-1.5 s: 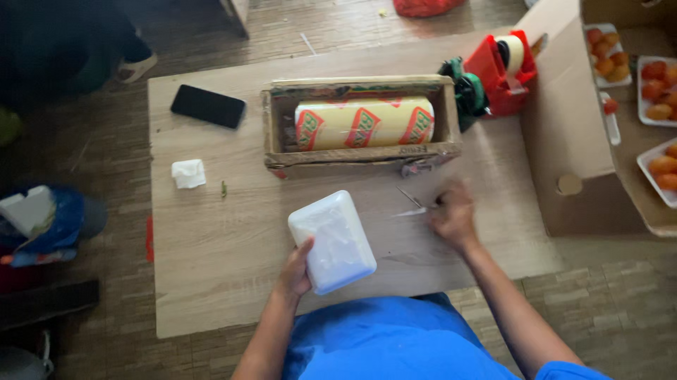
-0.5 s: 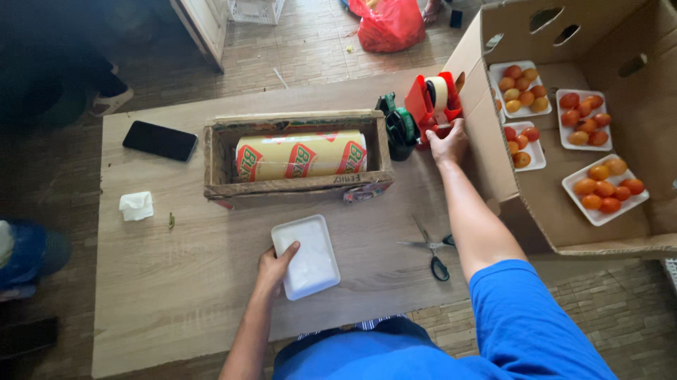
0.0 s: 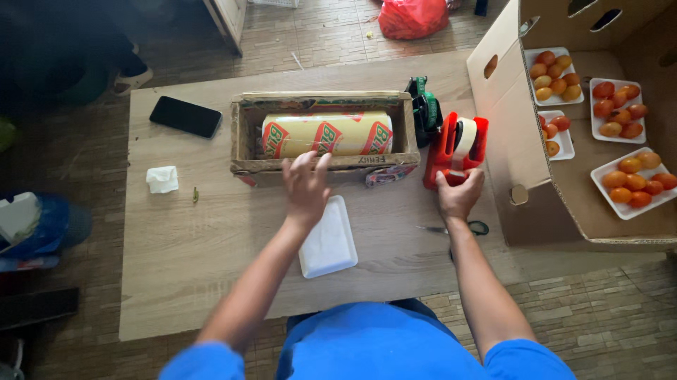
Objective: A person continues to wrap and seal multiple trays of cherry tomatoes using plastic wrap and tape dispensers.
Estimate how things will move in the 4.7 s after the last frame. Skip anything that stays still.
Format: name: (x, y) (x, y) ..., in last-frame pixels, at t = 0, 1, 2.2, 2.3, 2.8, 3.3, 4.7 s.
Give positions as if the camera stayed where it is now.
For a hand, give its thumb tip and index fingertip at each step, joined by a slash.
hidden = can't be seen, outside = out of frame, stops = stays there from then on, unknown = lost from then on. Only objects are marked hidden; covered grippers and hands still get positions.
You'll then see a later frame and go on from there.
red tape dispenser: (456, 151) (405, 185) stops
cardboard box holding plastic wrap roll: (324, 137) (315, 113) (318, 119) stops
strip of clear tape: hidden hidden (423, 254) (423, 255) (420, 255) (408, 258) (317, 238)
left hand: (327, 198)/(329, 157) (326, 157)/(326, 129) (413, 228)/(415, 232) (416, 225)/(418, 230) (432, 226)/(428, 225) (410, 239)/(406, 239) (314, 210)/(312, 205)
right hand: (438, 177)/(467, 175) (411, 217)/(429, 207) (432, 286)/(429, 289) (433, 288)/(430, 291) (425, 284)/(423, 290) (415, 287)/(415, 292) (325, 270)/(323, 274)

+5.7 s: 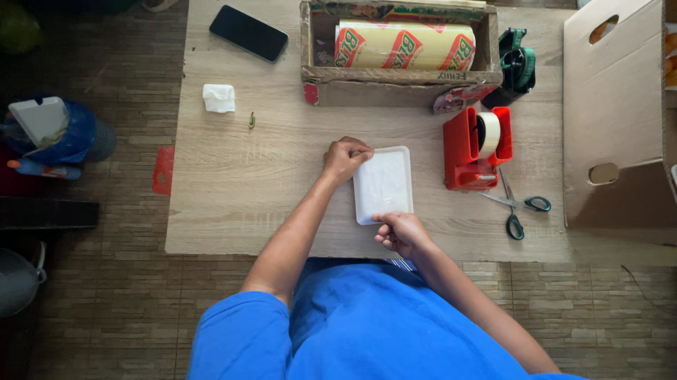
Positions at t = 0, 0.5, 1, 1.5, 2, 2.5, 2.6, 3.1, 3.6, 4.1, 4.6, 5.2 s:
strip of clear tape: hidden hidden hidden hidden hidden hidden hidden hidden (487, 212) (484, 227) (466, 218) (400, 182)
left hand: (379, 156)/(379, 150) (377, 158)/(377, 152) (376, 158)/(378, 151) (379, 152)/(378, 150) (372, 150)/(376, 147) (370, 147)/(373, 142) (357, 138)/(362, 134) (476, 189)/(479, 175) (478, 190)/(480, 198) (501, 186)/(490, 189) (489, 183)/(486, 175) (402, 148)/(397, 144)
right hand: (380, 221)/(374, 225) (391, 224)/(390, 232) (357, 247)/(368, 208) (366, 256)/(370, 219) (346, 199)/(359, 159) (401, 264)/(398, 248) (463, 216)/(456, 207) (477, 164)/(475, 168) (488, 244)/(486, 250) (482, 267)/(480, 275) (458, 257)/(455, 263) (402, 222)/(402, 225)

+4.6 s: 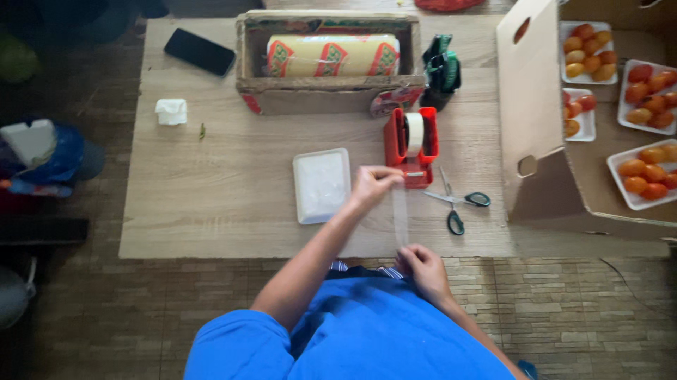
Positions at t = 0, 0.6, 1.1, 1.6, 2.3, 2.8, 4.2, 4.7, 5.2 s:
black-handled scissors: (456, 203) (456, 203) (456, 203) (456, 203) (456, 203) (456, 203) (454, 207) (406, 250) (387, 230)
strip of clear tape: (400, 214) (339, 183) (334, 187) (335, 186) (337, 190) (335, 190) hidden hidden hidden
left hand: (412, 179)/(410, 171) (335, 150)/(332, 147) (332, 155)/(333, 153) (333, 153)/(333, 152) (324, 177)/(320, 174) (342, 230)/(338, 228) (345, 230)/(339, 226) stops
right hand: (400, 254)/(398, 260) (344, 221)/(345, 225) (340, 225)/(341, 229) (340, 225)/(340, 229) (338, 226)/(339, 231) (341, 226)/(340, 231) (466, 231)/(468, 207) (427, 267)/(412, 248) (400, 245)/(402, 238)

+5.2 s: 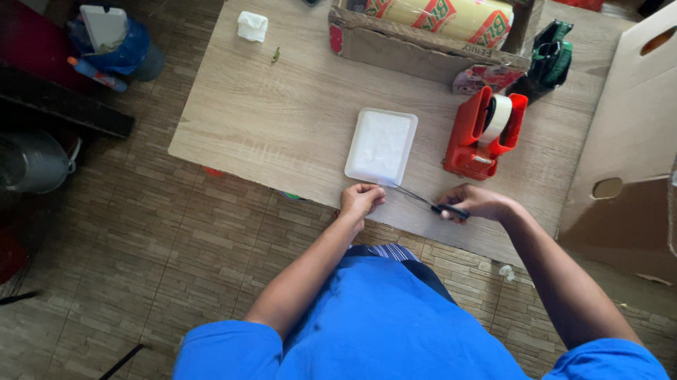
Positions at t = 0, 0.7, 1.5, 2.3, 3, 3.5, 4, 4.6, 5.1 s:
white foam tray of wrapped cherry tomatoes: (381, 147) (381, 147) (381, 147) (381, 147) (381, 147) (381, 147) (380, 145) (391, 123) (432, 122)
black-handled scissors: (432, 205) (413, 193) (452, 201) (462, 194) stops
left hand: (390, 193)/(383, 188) (390, 194)/(383, 189) (351, 204)/(347, 199) (378, 185)/(375, 177) (346, 140)/(333, 115) (351, 134)/(344, 112) (368, 138)/(346, 124) (379, 138)/(366, 112) (384, 112)/(373, 91)
right hand: (438, 224)/(440, 219) (418, 213)/(420, 206) (461, 227)/(471, 220) (377, 182)/(377, 178) (376, 151)/(374, 150) (378, 153)/(388, 136) (387, 150)/(404, 144) (413, 140)/(432, 118) (505, 128)/(461, 96)

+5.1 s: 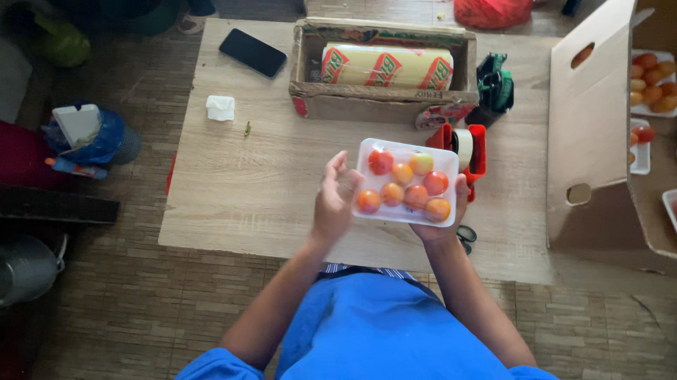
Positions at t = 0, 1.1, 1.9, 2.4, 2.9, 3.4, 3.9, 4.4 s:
white foam tray of wrapped cherry tomatoes: (405, 183) (353, 182) (348, 176) stops
red tape dispenser: (463, 156) (463, 156) (484, 189) (512, 203) (514, 205) (521, 210) stops
black dispenser with green tape: (493, 89) (493, 89) (493, 89) (489, 86) (471, 158) (468, 157) (457, 159) (451, 166)
left hand: (359, 182)/(345, 161) (311, 156)/(330, 173) (384, 120)/(384, 90) (513, 113)/(506, 110) (443, 173)/(439, 171) (460, 169)/(441, 163) (441, 141)/(452, 132) (433, 197)/(440, 181)
right hand: (471, 180)/(425, 157) (436, 190)/(499, 169) (474, 221)/(528, 210) (491, 228)/(548, 229) (494, 231)/(542, 231) (498, 230)/(542, 238) (477, 204)/(508, 184) (444, 206)/(458, 189)

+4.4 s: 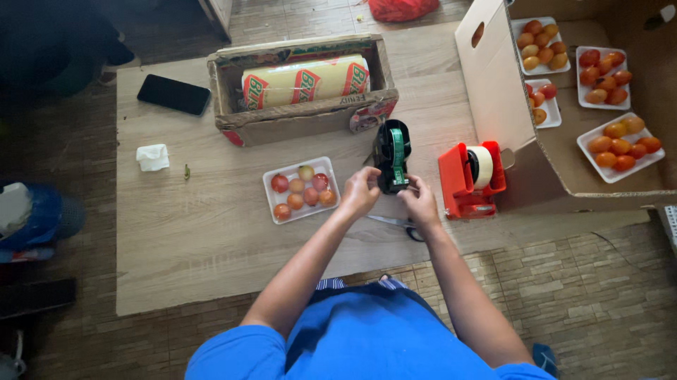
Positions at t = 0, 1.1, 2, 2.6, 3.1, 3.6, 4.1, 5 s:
strip of green printed tape: hidden (406, 215) (408, 227) (409, 230) (398, 230) (302, 192) stops
left hand: (383, 189)/(386, 173) (395, 193)/(396, 196) (414, 190)/(409, 199) (416, 191)/(411, 195) (402, 197)/(400, 192) (298, 163)/(297, 156) (295, 160)/(298, 157) (294, 163)/(297, 166)
right hand: (396, 195)/(404, 176) (409, 248)/(408, 253) (412, 265)/(413, 269) (413, 269)/(415, 274) (406, 271)/(407, 284) (313, 224)/(314, 229) stops

